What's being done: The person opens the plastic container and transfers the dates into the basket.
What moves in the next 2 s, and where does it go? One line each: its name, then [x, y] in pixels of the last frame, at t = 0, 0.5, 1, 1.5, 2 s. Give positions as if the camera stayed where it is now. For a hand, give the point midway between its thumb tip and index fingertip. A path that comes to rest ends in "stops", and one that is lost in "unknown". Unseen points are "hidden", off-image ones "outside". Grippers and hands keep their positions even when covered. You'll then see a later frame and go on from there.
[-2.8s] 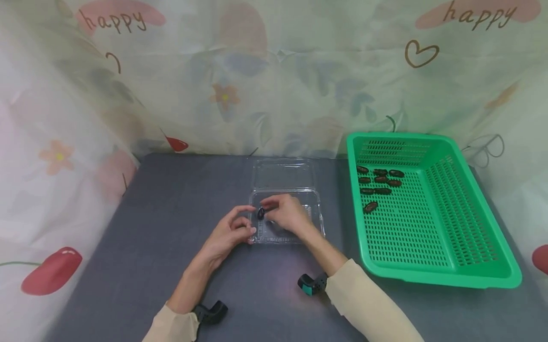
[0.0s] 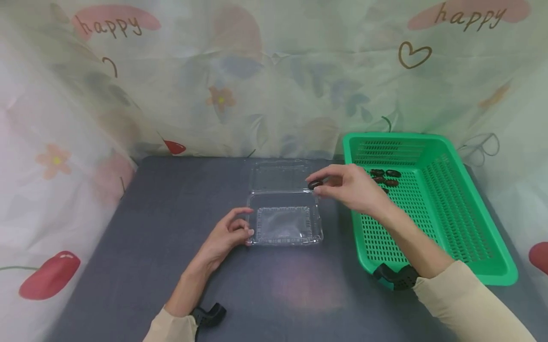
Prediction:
dark brown date: [315, 184] [356, 164] [381, 164] [387, 178] [392, 187]
right hand: [311, 187] [352, 164] [378, 164] [387, 176] [391, 184]

